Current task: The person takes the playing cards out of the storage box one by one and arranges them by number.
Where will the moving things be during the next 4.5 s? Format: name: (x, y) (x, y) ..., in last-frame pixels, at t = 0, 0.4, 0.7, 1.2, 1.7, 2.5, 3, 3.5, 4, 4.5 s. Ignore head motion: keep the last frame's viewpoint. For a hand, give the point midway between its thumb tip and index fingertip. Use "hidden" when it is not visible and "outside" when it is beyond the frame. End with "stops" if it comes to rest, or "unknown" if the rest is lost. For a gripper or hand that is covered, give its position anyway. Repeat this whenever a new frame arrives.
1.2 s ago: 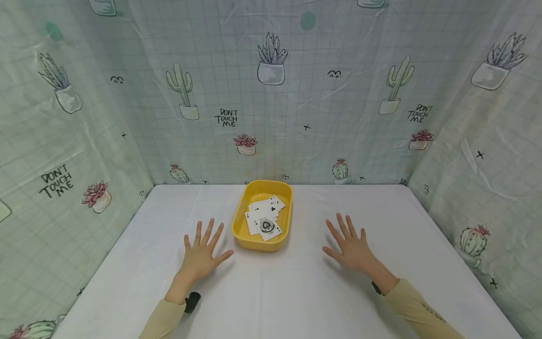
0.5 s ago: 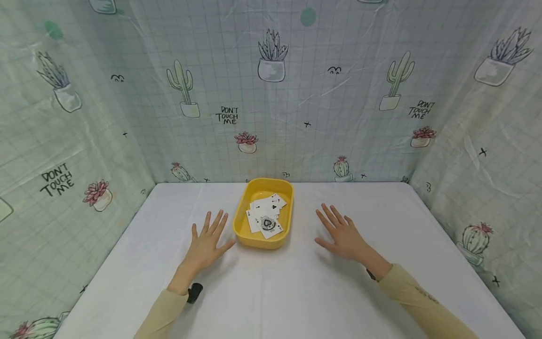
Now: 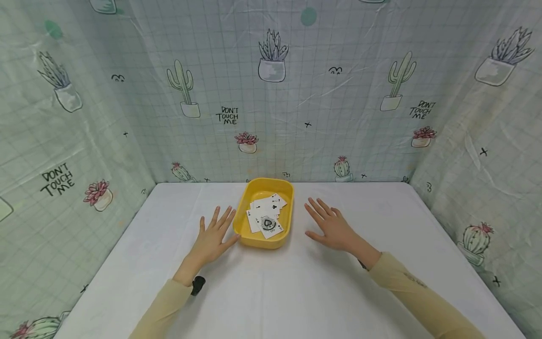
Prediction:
ace of spades playing card: (268, 224) (268, 224) (268, 224) (268, 224) (268, 224) (269, 225) (269, 225) (270, 224) (270, 217) (277, 209)
right hand: (304, 219) (293, 213) (285, 211) (272, 213) (266, 219) (264, 227) (263, 227) (264, 226) (263, 219) (272, 211)

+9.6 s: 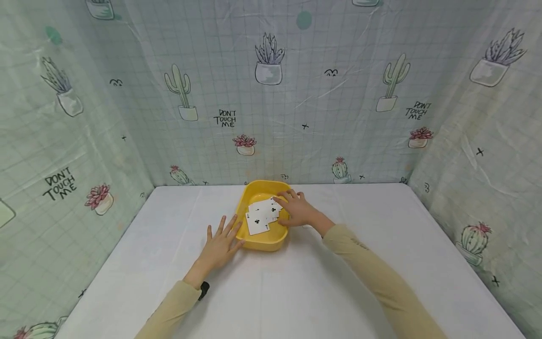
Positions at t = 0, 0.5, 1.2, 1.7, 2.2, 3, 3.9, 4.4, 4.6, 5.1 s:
ace of clubs playing card: (257, 222) (257, 222) (257, 222) (258, 222) (258, 222) (259, 219) (269, 210) (279, 209) (284, 209) (298, 209)
right hand: (273, 210) (263, 216) (257, 222) (256, 222) (254, 223) (256, 221) (267, 211) (278, 210) (283, 210) (296, 210)

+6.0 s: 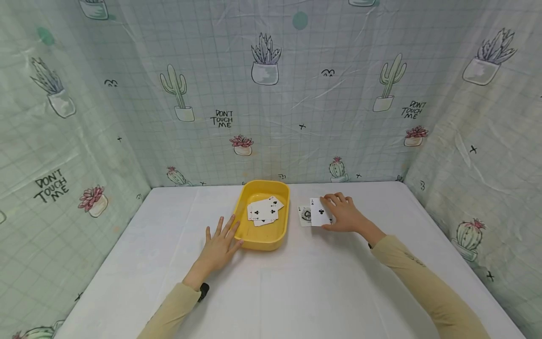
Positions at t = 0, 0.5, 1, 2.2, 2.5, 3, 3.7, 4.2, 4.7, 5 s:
right hand: (319, 213) (330, 213) (329, 214) (326, 215) (320, 213) (309, 208) (292, 202) (280, 204) (268, 208) (265, 209)

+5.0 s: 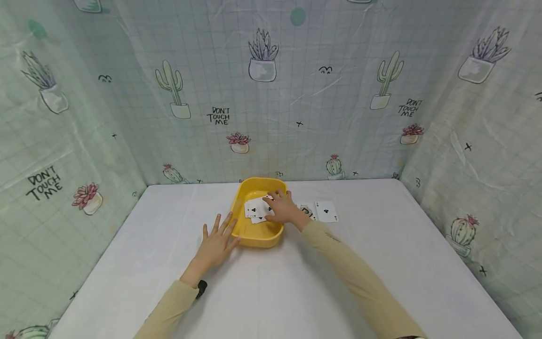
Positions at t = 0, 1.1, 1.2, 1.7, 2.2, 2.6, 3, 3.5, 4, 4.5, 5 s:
two of clubs playing card: (261, 210) (261, 210) (261, 211) (262, 212) (261, 212) (257, 206) (266, 201) (284, 208) (301, 221) (309, 235) (313, 238)
right hand: (262, 208) (258, 214) (258, 215) (259, 215) (259, 215) (256, 208) (267, 203) (285, 211) (304, 225) (311, 240) (312, 240)

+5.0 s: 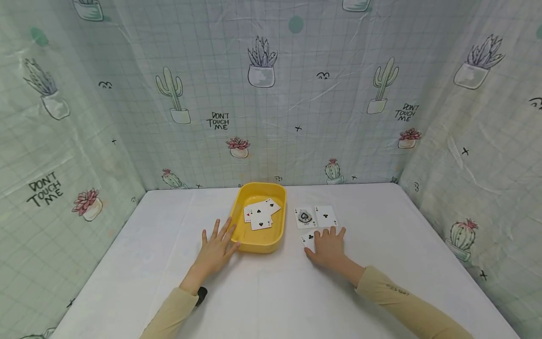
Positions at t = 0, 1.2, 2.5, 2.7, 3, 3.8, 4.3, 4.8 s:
right hand: (312, 244) (311, 253) (301, 230) (296, 224) (289, 214) (265, 214) (259, 217) (250, 217)

